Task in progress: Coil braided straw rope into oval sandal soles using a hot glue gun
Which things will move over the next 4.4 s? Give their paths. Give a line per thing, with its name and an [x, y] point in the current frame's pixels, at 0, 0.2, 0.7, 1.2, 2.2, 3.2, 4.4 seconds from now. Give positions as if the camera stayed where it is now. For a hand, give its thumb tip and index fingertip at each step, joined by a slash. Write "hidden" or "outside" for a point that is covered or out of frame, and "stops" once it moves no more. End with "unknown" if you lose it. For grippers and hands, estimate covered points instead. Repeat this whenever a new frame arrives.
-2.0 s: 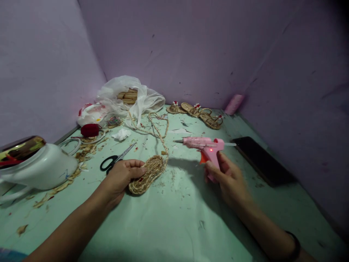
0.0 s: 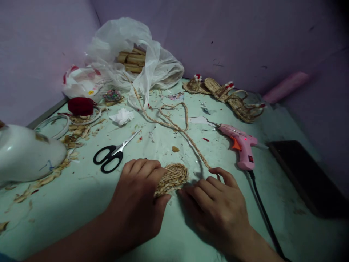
braided straw rope: [190, 142] [190, 142] [192, 141] [192, 140] [189, 133] [185, 139] [179, 133]
left hand: [163, 192]/[166, 179] [165, 191]/[167, 179] [162, 191]/[166, 179] [162, 189]/[166, 179] [163, 187]/[167, 176] [162, 189]/[171, 178] [164, 192]/[167, 189]
right hand: [187, 189]/[191, 202] [188, 190]/[191, 202] [193, 188]/[191, 192] [193, 179]/[191, 183] [191, 163]/[191, 165] [189, 192]/[184, 192] [174, 189]/[167, 187]

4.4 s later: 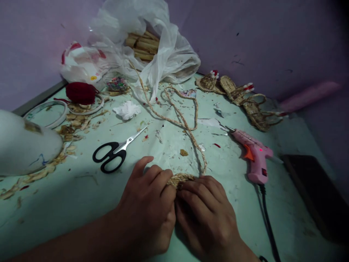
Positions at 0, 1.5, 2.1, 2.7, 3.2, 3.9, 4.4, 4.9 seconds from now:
oval coiled straw sole: [178, 182] [182, 185] [180, 180] [182, 179] [182, 186] [179, 188] [177, 190] [181, 206]
braided straw rope: [191, 137] [192, 136] [194, 133] [196, 131] [196, 135] [194, 141] [196, 143] [199, 147]
left hand: [170, 200]/[174, 198] [170, 199]/[173, 196] [167, 191]/[176, 189] [168, 191]/[174, 191] [168, 196]/[174, 195] [170, 200]/[175, 197] stops
right hand: [181, 199]/[175, 196] [182, 202]/[175, 200] [182, 198]/[175, 196] [182, 194]/[176, 195] [181, 200]/[176, 201] [179, 200]/[174, 200] [177, 198]/[173, 198] [199, 201]/[188, 196]

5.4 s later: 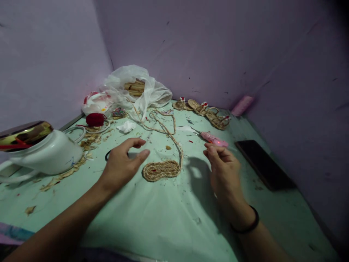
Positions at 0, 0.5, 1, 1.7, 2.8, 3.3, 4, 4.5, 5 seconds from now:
pink hot glue gun: [216, 142] [216, 142] [216, 142] [216, 142] [216, 142] [214, 144] [216, 148] [214, 157] [204, 166]
oval coiled straw sole: [161, 170] [161, 170] [161, 170] [166, 170] [156, 151] [147, 145] stops
braided straw rope: [174, 140] [174, 140] [174, 140] [176, 142] [170, 137] [164, 135] stops
left hand: [148, 152]/[146, 146] [142, 148]/[139, 147] [146, 152]/[144, 143] [161, 176]/[161, 169] [168, 163]/[163, 166] [155, 155]/[151, 157] [157, 158]/[151, 161] stops
right hand: [210, 147]/[209, 151] [230, 142]/[236, 153] [207, 147]/[208, 146] [183, 173]/[184, 165] [174, 164]/[178, 156] [212, 142]/[219, 153] [211, 158]/[219, 164] [210, 169]/[201, 165] [202, 178]/[201, 182]

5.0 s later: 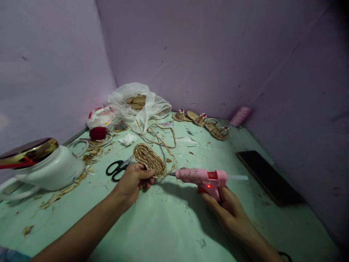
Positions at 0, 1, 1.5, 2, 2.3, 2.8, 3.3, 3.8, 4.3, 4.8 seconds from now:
oval coiled straw sole: [149, 160] [151, 161] [153, 164] [156, 168] [157, 169] [159, 172] [159, 171] [158, 170] [158, 169] [161, 174]
left hand: [157, 172]/[150, 175] [158, 175]/[154, 177] [160, 178]/[154, 181] [163, 182]/[154, 184] [163, 184]/[159, 184] [166, 187]/[164, 185] [165, 187]/[163, 187] [165, 185]/[160, 186] [166, 185]/[161, 185] [168, 190]/[165, 187]
right hand: [204, 193]/[203, 198] [204, 191]/[208, 200] [204, 191]/[212, 202] [205, 190]/[211, 201] [205, 192]/[211, 202] [204, 191]/[213, 201] [205, 192]/[212, 202] [205, 192]/[206, 197] [206, 191]/[213, 200] [204, 190]/[207, 196]

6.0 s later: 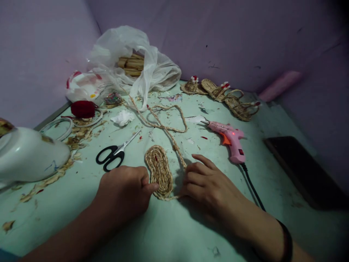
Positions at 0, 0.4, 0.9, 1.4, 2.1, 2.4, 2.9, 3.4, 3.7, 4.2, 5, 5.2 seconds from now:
oval coiled straw sole: [159, 171] [160, 171] [160, 171] [160, 171] [159, 172] [157, 175] [165, 174] stops
braided straw rope: [172, 140] [173, 141] [175, 139] [173, 135] [170, 133] [170, 137] [175, 137] [186, 138] [186, 138] [183, 138] [189, 140] [186, 140]
left hand: [154, 185]/[141, 191] [160, 184]/[157, 185] [157, 184]/[156, 186] [158, 184]/[158, 185] [154, 174]/[153, 165] [151, 171]/[152, 163] [154, 176]/[159, 182] [160, 196]/[157, 193] [162, 190]/[160, 194] [160, 190]/[160, 191] [162, 188]/[161, 179] [161, 188]/[161, 178]
right hand: [185, 191]/[183, 202] [181, 191]/[181, 195] [183, 176]/[181, 182] [176, 171]/[177, 174] [171, 170]/[174, 170] [166, 183]/[170, 186] [175, 188]/[177, 189] [174, 180]/[180, 186] [174, 180]/[181, 188] [178, 183]/[178, 181] [178, 189]/[178, 183] [205, 164]/[203, 158]

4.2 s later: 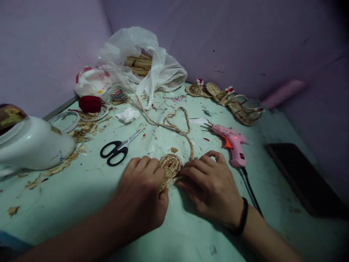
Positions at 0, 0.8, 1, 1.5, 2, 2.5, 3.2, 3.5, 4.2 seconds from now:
pink hot glue gun: [233, 140] [233, 140] [233, 140] [234, 139] [253, 149] [230, 136] [329, 235] [296, 205] [249, 163]
oval coiled straw sole: [168, 171] [168, 172] [168, 171] [169, 171] [163, 164] [166, 164] [150, 148] [154, 150] [163, 154]
braided straw rope: [187, 137] [193, 140] [190, 139] [190, 139] [190, 139] [182, 132] [191, 203] [194, 207] [201, 218]
left hand: [162, 186]/[161, 187] [164, 185]/[163, 176] [163, 184]/[163, 175] [166, 184]/[165, 167] [157, 175]/[162, 153] [156, 177]/[159, 161] [151, 157]/[142, 140] [153, 162]/[146, 142] [161, 165]/[157, 147]
right hand: [179, 180]/[179, 178] [179, 187]/[179, 181] [207, 164]/[205, 158] [226, 152]/[239, 161] [236, 172]/[230, 164] [212, 158]/[208, 145] outside/[258, 220] unknown

